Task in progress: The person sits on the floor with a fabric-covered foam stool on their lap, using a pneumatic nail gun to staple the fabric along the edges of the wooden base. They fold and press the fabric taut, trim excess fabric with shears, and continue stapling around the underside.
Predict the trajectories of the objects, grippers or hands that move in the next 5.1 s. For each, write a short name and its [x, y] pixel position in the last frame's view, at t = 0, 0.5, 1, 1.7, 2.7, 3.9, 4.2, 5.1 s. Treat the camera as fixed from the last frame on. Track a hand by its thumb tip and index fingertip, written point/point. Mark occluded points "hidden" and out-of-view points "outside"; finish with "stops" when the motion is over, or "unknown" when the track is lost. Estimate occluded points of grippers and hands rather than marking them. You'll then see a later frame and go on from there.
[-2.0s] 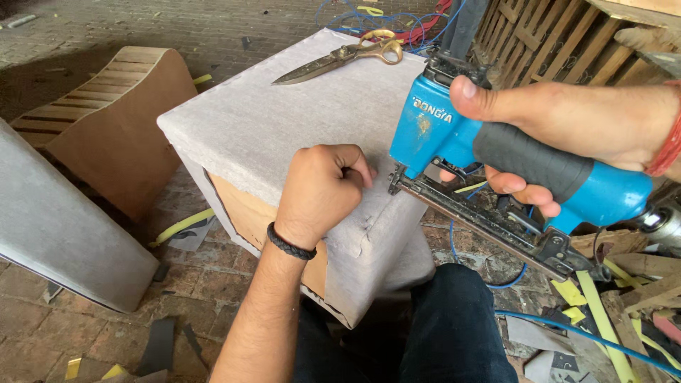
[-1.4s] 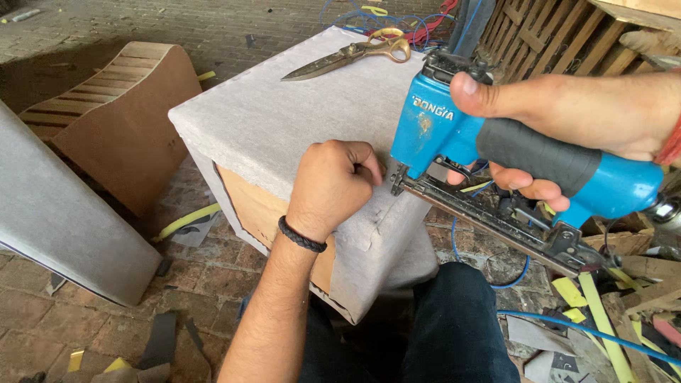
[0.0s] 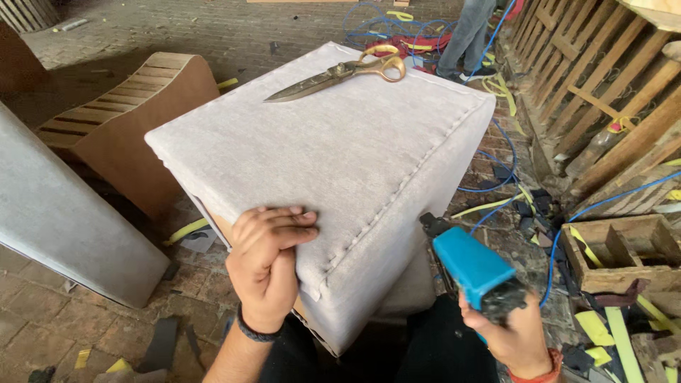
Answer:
blue pneumatic staple gun: [471, 266] [446, 321] [438, 316] [438, 316] [438, 316] [422, 295] [405, 263] [313, 263]
grey fabric-covered stool: [325, 181] [326, 180] [333, 185] [329, 171] [360, 157] [361, 170] [365, 168] [369, 166]
left hand: [287, 232]/[312, 235] [283, 238]/[306, 241] [266, 223]/[291, 220] [189, 116]/[172, 128] [231, 156]/[226, 156] [326, 206]/[297, 147] [327, 206]/[301, 146] [258, 171]/[267, 168]
right hand: [450, 308]/[458, 280] [447, 352]/[454, 317] [430, 286]/[430, 262] [314, 304]/[339, 243] [477, 191]/[482, 130] [422, 322]/[430, 292] [407, 284]/[417, 256] [329, 286]/[347, 244]

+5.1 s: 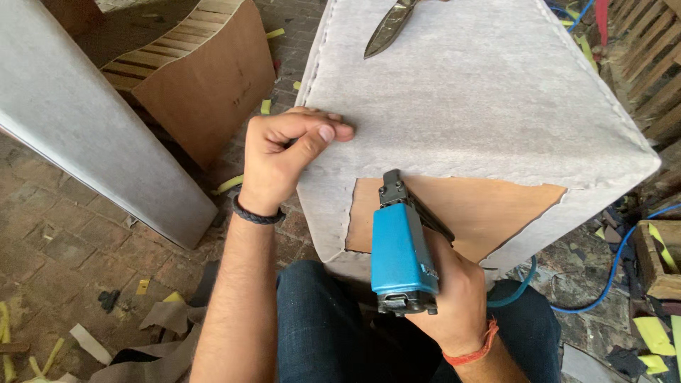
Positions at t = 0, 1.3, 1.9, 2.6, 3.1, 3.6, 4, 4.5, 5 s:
blue pneumatic staple gun: [402, 250] [524, 274] [624, 287] [581, 284] [535, 274] [536, 275] [572, 310] [557, 300] [550, 325]
grey fabric-covered stool: [463, 138] [453, 139] [433, 139] [439, 136] [438, 139] [443, 137] [449, 137] [445, 139] [446, 150]
left hand: [330, 134]/[340, 132] [329, 126]/[332, 119] [467, 137]/[450, 108] [465, 138]/[453, 110] [468, 140]/[456, 111] [461, 145]/[460, 124] [445, 165]/[457, 142] [442, 166]/[454, 145] [439, 166]/[453, 144]
right hand: [394, 268]/[419, 225] [462, 270]/[486, 253] [530, 275]/[560, 254] [500, 281]/[523, 257] [469, 280]/[484, 285] [473, 278]/[497, 250] [496, 295]/[520, 268] [489, 293]/[514, 274] [487, 314]/[502, 288]

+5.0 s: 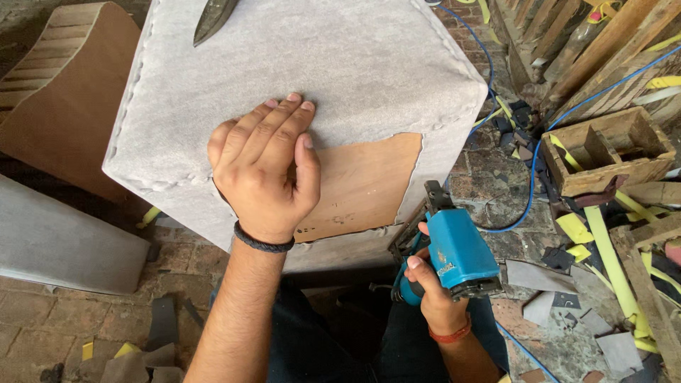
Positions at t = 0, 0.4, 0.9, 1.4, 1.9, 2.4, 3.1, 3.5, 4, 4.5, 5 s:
blue pneumatic staple gun: [454, 250] [439, 241] [435, 253] [427, 249] [421, 251] [415, 254] [432, 244] [429, 235] [364, 258] [282, 246] [281, 245]
grey fabric-covered stool: [303, 112] [304, 122] [305, 132] [304, 133] [303, 134] [304, 134] [306, 132] [311, 130] [323, 116] [302, 108] [311, 105]
left hand: [302, 130]/[309, 103] [301, 130]/[307, 103] [301, 131]/[306, 104] [300, 132]/[308, 107] [298, 134]/[306, 109] [296, 134]/[306, 110] [300, 135]/[310, 110] [304, 133]/[311, 108] [146, 114]/[158, 103] [145, 113]/[172, 95] [143, 112]/[171, 94]
right hand: [414, 257]/[422, 228] [401, 252]/[412, 231] [401, 265]/[409, 237] [396, 262]/[404, 237] [393, 267]/[400, 245] [390, 270]/[395, 248] [399, 261]/[405, 236] [393, 252]/[403, 227] [338, 274]/[345, 259] [279, 260]/[284, 227] [278, 262]/[282, 222]

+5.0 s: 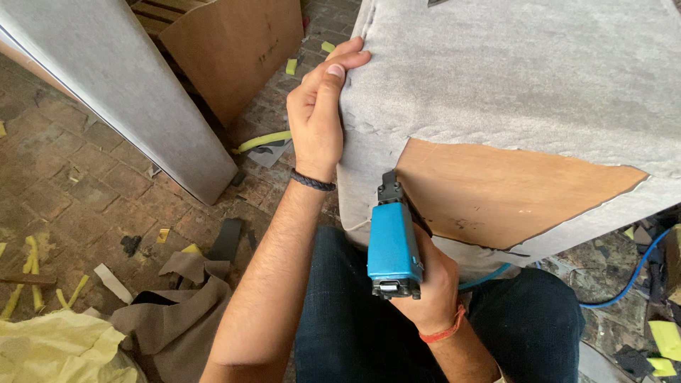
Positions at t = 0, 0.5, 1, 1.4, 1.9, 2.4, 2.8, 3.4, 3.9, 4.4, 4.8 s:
blue pneumatic staple gun: [393, 240] [393, 232] [405, 235] [391, 266] [378, 252] [372, 261] [369, 262] [365, 281] [368, 276] [361, 267] [354, 271]
grey fabric-covered stool: [500, 117] [502, 116] [504, 122] [481, 140] [475, 148] [469, 151] [468, 153] [468, 164] [461, 168] [458, 169] [456, 170]
left hand: [335, 67]/[362, 57] [334, 71]/[361, 59] [332, 69]/[359, 57] [328, 161]/[341, 140] [339, 201]/[339, 181] [337, 208]/[341, 193] [337, 204]/[341, 188] [337, 206]/[341, 193] [336, 203]/[341, 188] [329, 201]/[339, 185] [315, 199]/[341, 186]
right hand: [381, 254]/[403, 218] [382, 247]/[406, 211] [398, 248]/[413, 215] [384, 280]/[403, 245] [373, 263]/[392, 236] [367, 279]/[385, 246] [365, 279]/[384, 246] [367, 300]/[378, 263] [366, 293]/[379, 260] [364, 288]/[375, 252] [363, 292]/[363, 253]

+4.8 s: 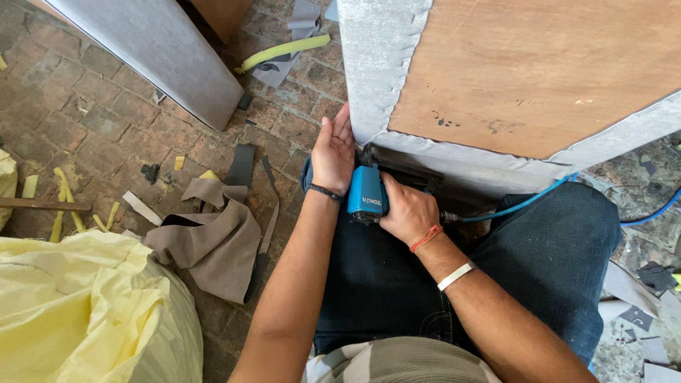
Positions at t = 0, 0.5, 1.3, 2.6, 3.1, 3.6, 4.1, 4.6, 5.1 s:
blue pneumatic staple gun: [369, 189] [391, 204] [559, 234] [494, 222] [473, 211] [441, 197] [531, 191] [543, 224] [525, 221]
grey fabric-covered stool: [495, 64] [507, 68] [451, 57] [473, 70] [485, 72] [501, 69] [495, 54] [450, 45] [442, 51]
left hand: [324, 110]/[354, 95] [339, 116]/[350, 104] [438, 185]/[443, 178] [428, 177]/[434, 173] [393, 150]/[402, 147] [387, 140]/[394, 140] [390, 146]/[398, 142] [397, 153]/[402, 149] [400, 157]/[405, 153]
right hand: [379, 210]/[379, 170] [407, 224]/[401, 177] [569, 257]/[577, 219] [504, 249]/[511, 203] [478, 230]/[488, 196] [450, 218]/[455, 187] [493, 189]/[535, 171] [507, 224]/[525, 201] [491, 221]/[505, 202]

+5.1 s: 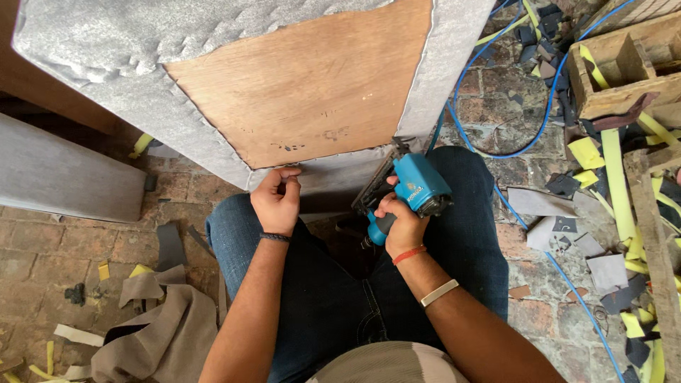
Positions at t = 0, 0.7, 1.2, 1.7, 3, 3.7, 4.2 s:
blue pneumatic staple gun: [413, 186] [419, 181] [425, 172] [425, 161] [406, 142] [417, 154] [440, 148]
grey fabric-covered stool: [282, 74] [289, 54] [284, 43] [282, 36] [291, 28] [284, 30] [284, 30]
left hand: [291, 176]/[295, 171] [288, 176]/[292, 171] [289, 177]/[293, 173] [290, 179]/[293, 174] [296, 175]/[300, 169] [334, 181]/[324, 151] [384, 175]/[387, 125]
right hand: [387, 198]/[393, 177] [387, 190]/[398, 169] [388, 183]/[399, 162] [390, 176]/[408, 153] [368, 163]/[382, 133] [395, 175]/[386, 140] [440, 173]/[417, 146]

